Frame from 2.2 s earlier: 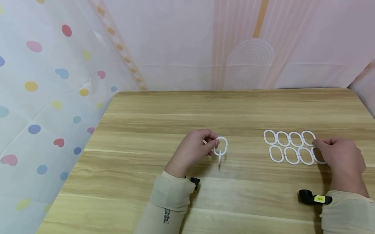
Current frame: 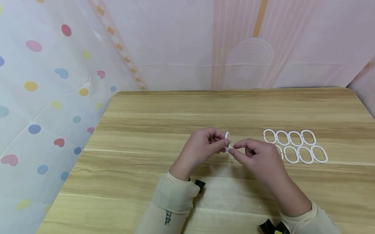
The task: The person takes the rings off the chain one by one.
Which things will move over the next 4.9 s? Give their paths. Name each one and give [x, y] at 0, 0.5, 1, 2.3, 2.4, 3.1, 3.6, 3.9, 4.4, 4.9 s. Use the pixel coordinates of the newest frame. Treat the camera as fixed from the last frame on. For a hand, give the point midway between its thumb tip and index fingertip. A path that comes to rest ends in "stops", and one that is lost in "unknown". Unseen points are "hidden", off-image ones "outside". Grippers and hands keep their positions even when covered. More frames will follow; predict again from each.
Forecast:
white plastic oval ring: [229, 149] [232, 147] [230, 149] [237, 145] [237, 145] [235, 142] stops
white plastic oval ring: [227, 140] [231, 141] [230, 143] [235, 151] [234, 151] [230, 148] [225, 144] [223, 143] stops
left hand: [220, 143] [223, 145] [219, 141] [225, 153] [224, 152] [217, 143] [212, 140] [210, 139] stops
right hand: [223, 150] [221, 150] [228, 146] [232, 143] stops

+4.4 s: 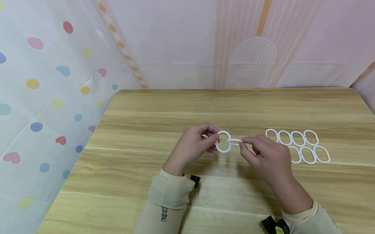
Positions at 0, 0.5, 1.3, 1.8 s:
white plastic oval ring: [235, 141] [236, 141] [241, 139] [252, 136]
right hand: [232, 142] [232, 142] [239, 140] [250, 136]

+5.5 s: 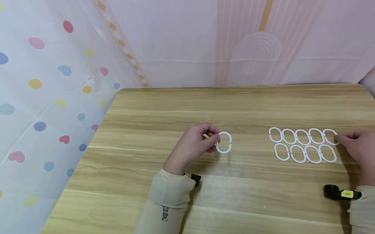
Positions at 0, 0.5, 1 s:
right hand: [331, 138] [329, 134] [316, 126]

